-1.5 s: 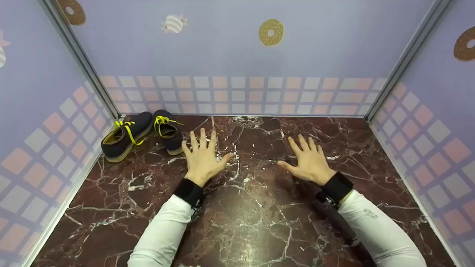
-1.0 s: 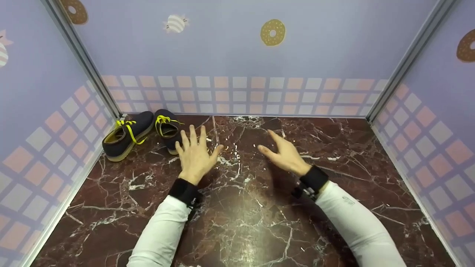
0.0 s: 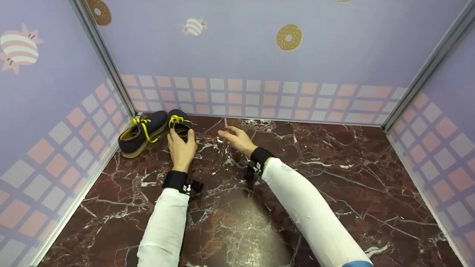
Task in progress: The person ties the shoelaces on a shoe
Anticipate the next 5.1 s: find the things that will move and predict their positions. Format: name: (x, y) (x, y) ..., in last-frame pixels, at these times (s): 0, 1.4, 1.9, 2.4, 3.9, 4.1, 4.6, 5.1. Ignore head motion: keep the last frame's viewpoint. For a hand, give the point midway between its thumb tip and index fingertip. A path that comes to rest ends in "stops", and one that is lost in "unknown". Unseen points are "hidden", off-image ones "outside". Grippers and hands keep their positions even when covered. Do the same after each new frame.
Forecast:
navy shoe with yellow laces: (179, 126) (189, 132) (200, 133) (213, 134) (245, 140) (248, 142) (256, 147) (264, 155)
yellow shoelace: (177, 119) (185, 121) (196, 121) (209, 122) (242, 129) (245, 130) (253, 135) (263, 142)
left hand: (179, 126) (182, 129) (194, 129) (209, 131) (244, 140) (247, 141) (254, 147) (261, 153)
right hand: (219, 127) (212, 129) (215, 130) (220, 128) (250, 137) (253, 138) (262, 144) (272, 150)

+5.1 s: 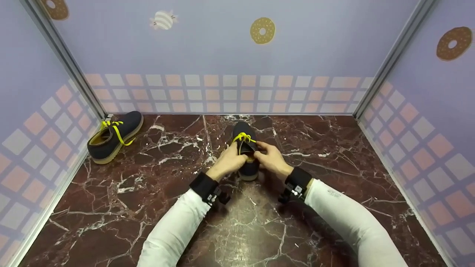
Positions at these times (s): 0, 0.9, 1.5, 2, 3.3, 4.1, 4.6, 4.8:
navy shoe with yellow laces: (246, 150) (256, 166) (257, 177) (258, 181) stops
yellow shoelace: (243, 137) (254, 154) (256, 164) (255, 168) (260, 158) stops
left hand: (242, 148) (250, 161) (252, 175) (252, 180) (257, 156) (262, 137) stops
right hand: (253, 145) (263, 164) (264, 176) (264, 181) (265, 157) (266, 140) (265, 137) (262, 137)

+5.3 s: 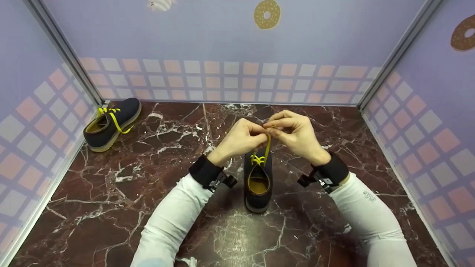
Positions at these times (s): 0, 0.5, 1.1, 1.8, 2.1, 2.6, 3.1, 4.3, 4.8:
left hand: (264, 138) (265, 135) (263, 127) (264, 128) (264, 128) (263, 129) (260, 129) (236, 139) (233, 142)
right hand: (264, 127) (264, 123) (270, 127) (264, 135) (261, 129) (258, 130) (263, 131) (281, 143) (284, 143)

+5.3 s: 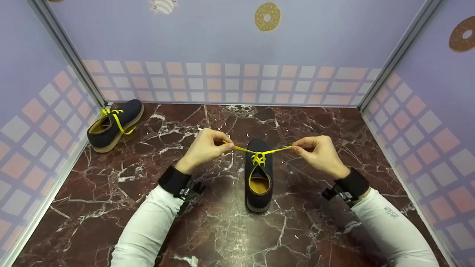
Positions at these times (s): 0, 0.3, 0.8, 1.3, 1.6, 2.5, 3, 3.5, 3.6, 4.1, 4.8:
yellow shoelace: (259, 155) (259, 157) (259, 160) (259, 163) stops
left hand: (230, 144) (227, 145) (220, 151) (216, 156) (224, 151) (251, 163) (245, 166) (246, 169) (248, 169) (251, 165) (257, 157)
right hand: (289, 145) (292, 148) (298, 155) (300, 164) (294, 167) (265, 165) (273, 168) (272, 169) stops

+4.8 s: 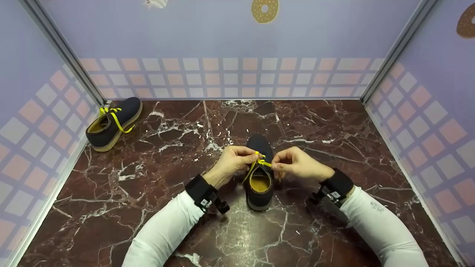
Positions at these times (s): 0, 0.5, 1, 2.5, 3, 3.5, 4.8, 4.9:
left hand: (257, 153) (257, 152) (257, 151) (260, 154) (258, 151) (253, 151) (242, 164) (242, 163)
right hand: (270, 166) (272, 167) (274, 156) (229, 140) (241, 139) (255, 148) stops

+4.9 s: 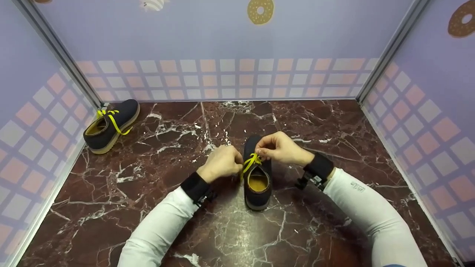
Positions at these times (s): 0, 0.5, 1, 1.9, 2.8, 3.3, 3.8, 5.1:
yellow shoelace: (253, 159) (252, 157) (255, 158) (262, 155) (263, 159) (261, 160) (257, 159) (257, 155)
left hand: (240, 164) (238, 151) (250, 153) (262, 157) (256, 156) (256, 152) stops

